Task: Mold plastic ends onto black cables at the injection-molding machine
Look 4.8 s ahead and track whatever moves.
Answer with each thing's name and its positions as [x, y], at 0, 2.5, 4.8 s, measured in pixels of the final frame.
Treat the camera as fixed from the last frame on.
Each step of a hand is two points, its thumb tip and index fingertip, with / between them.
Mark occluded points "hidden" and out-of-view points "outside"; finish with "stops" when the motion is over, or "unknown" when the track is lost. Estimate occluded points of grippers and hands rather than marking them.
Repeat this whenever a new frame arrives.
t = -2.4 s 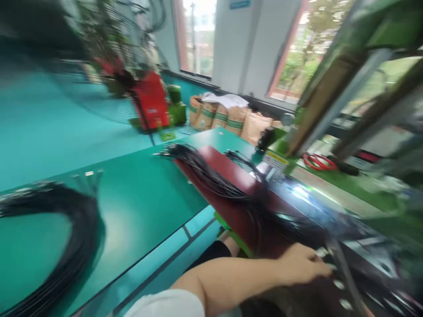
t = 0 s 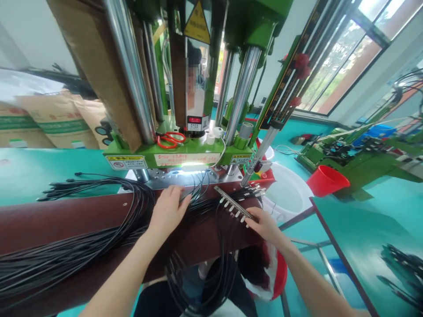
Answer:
looped bunch of black cables with white plugs: [215, 282] hidden [227, 253]
left hand: [189, 196]/[185, 192] [254, 228]/[257, 227] [199, 173]/[198, 171]
right hand: [247, 218]/[245, 216] [245, 206]/[242, 205] [297, 231]/[304, 220]

